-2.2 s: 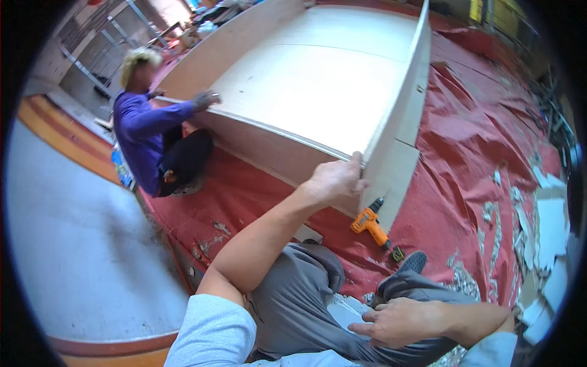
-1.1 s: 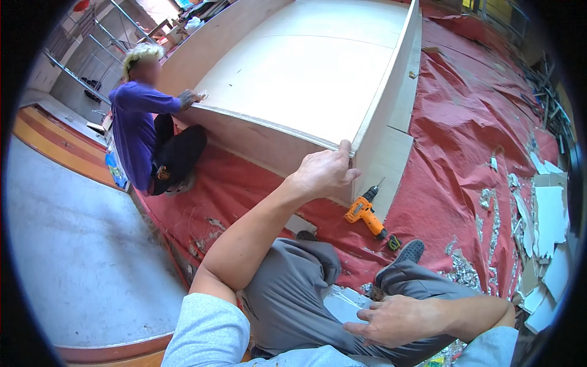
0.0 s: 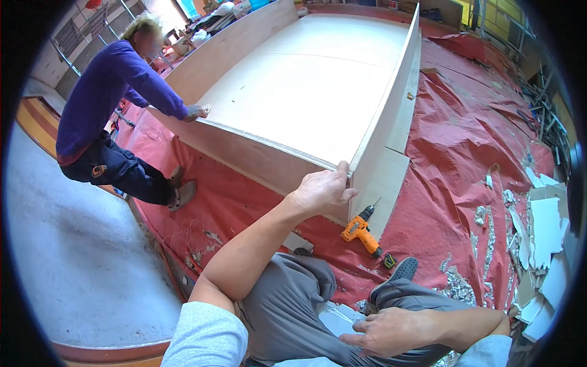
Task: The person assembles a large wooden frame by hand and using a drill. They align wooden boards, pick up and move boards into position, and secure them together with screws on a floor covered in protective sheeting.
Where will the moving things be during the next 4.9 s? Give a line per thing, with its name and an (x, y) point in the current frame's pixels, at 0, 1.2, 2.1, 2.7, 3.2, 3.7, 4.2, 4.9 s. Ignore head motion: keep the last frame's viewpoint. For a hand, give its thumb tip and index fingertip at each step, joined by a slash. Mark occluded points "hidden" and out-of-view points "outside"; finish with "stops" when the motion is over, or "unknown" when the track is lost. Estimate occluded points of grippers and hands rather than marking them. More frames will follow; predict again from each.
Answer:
right hand: (362, 352)/(350, 337) (372, 351)/(355, 336) (373, 349)/(355, 336) (374, 348)/(356, 335) (370, 349)/(359, 334) (372, 349)/(360, 337) (364, 345)/(354, 327) (367, 319)/(361, 305)

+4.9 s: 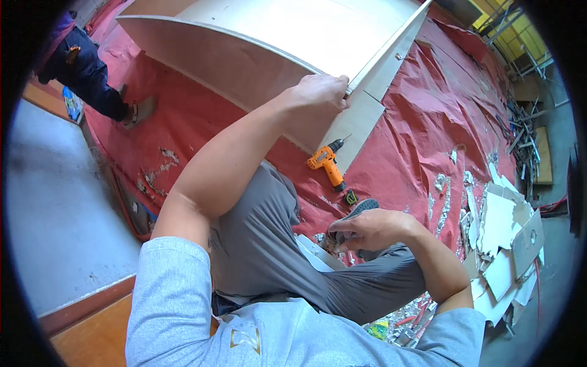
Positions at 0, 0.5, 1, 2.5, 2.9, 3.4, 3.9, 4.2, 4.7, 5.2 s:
left hand: (348, 104)/(337, 90) (341, 100)/(341, 89) (346, 100)/(337, 90) (355, 99)/(339, 91) (355, 100)/(340, 92) (349, 108)/(336, 91) (354, 101)/(334, 91) (353, 97)/(336, 92) (352, 100)/(332, 92) (352, 84)/(337, 95)
right hand: (345, 247)/(336, 231) (342, 241)/(334, 222) (336, 238)/(329, 219) (337, 246)/(327, 227) (332, 244)/(320, 229) (325, 238)/(318, 225) stops

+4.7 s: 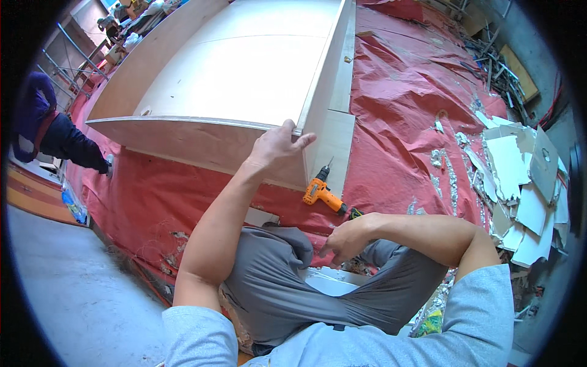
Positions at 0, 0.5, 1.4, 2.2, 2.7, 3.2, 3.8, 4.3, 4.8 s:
left hand: (306, 135)/(289, 135) (300, 122)/(293, 137) (297, 124)/(286, 138) (307, 123)/(296, 131) (304, 125)/(296, 131) (297, 124)/(287, 136) (289, 124)/(284, 140) (297, 125)/(288, 138) (303, 131)/(291, 137)
right hand: (333, 267)/(324, 259) (335, 270)/(325, 259) (338, 271)/(327, 262) (337, 261)/(327, 252) (282, 240)/(270, 224) (309, 365)/(306, 331) (375, 299)/(383, 279) (317, 256)/(330, 252) (321, 247)/(325, 239)

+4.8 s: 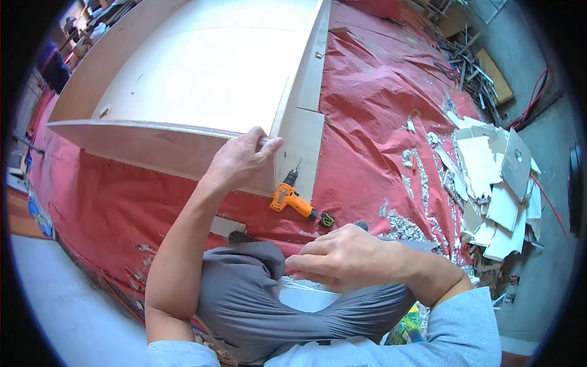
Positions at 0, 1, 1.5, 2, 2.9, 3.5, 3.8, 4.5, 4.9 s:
left hand: (278, 140)/(262, 145) (284, 149)/(271, 142) (284, 150)/(271, 142) (273, 154)/(268, 144) (266, 157)/(257, 145) (275, 115)/(241, 121) (282, 116)/(264, 120) (291, 132)/(281, 127) (296, 138)/(282, 132)
right hand: (305, 279)/(309, 269) (304, 250)/(289, 236) (305, 251)/(289, 238) (305, 254)/(293, 239) (317, 278)/(315, 266) (327, 307)/(314, 295) (345, 313)/(331, 299) (320, 130)/(316, 140) (310, 34)/(316, 44)

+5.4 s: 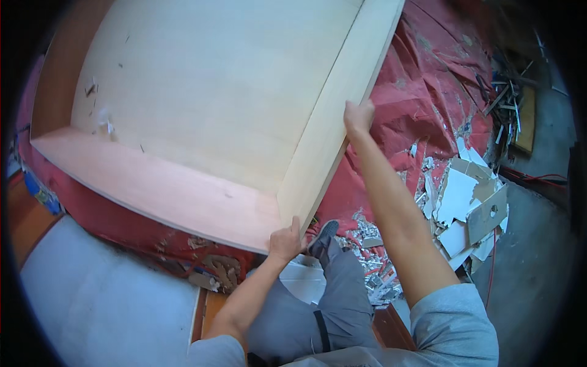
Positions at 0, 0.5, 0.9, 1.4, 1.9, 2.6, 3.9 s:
left hand: (306, 236)/(295, 218) (368, 79)/(343, 72) (371, 48)/(355, 48) (364, 52)/(354, 52) (369, 60)/(361, 60) (390, 57)/(376, 66) (468, 183)/(467, 185)
right hand: (350, 102)/(355, 101) (339, 109)/(346, 109) (326, 113)/(340, 111) (403, 136)/(399, 140) (454, 152)/(450, 157) (486, 107)/(482, 110) (484, 84)/(482, 86)

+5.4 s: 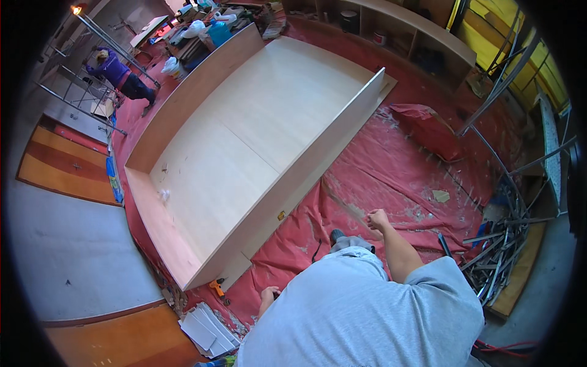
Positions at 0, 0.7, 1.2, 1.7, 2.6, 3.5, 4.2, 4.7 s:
left hand: (278, 290)/(280, 287) (284, 254)/(285, 255) (306, 157)/(310, 156) (362, 121)/(365, 122) (393, 61)/(393, 60) (417, 34)/(414, 32) (398, 46)/(396, 49) (411, 56)/(411, 60)
right hand: (368, 215)/(367, 216) (386, 220)/(385, 224) (403, 204)/(401, 206) (401, 203)/(400, 204) (430, 71)/(428, 73) (416, 34)/(414, 34) (408, 27)/(407, 28) (408, 28)/(407, 26)

